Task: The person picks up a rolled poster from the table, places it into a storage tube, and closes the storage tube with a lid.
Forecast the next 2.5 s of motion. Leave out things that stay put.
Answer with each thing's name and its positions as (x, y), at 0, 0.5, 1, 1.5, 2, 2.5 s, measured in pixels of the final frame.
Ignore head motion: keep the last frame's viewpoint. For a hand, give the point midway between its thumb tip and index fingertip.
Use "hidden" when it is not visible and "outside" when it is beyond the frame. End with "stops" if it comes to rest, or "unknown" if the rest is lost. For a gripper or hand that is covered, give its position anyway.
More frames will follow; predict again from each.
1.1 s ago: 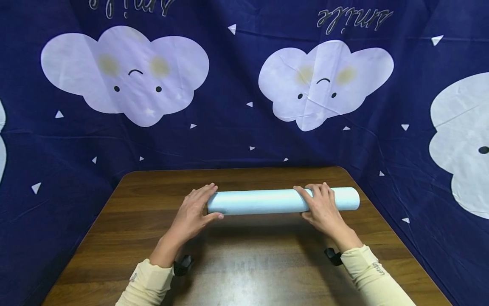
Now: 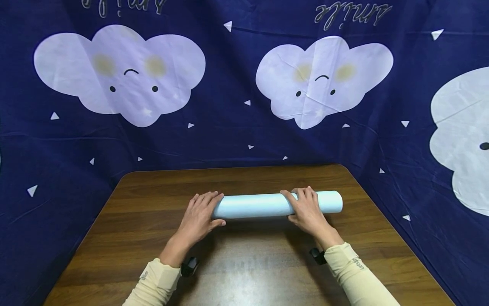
light blue storage tube: (268, 205) (265, 211) (263, 216) stops
left hand: (224, 210) (222, 214) (221, 218) stops
right hand: (286, 205) (280, 211) (278, 216) unknown

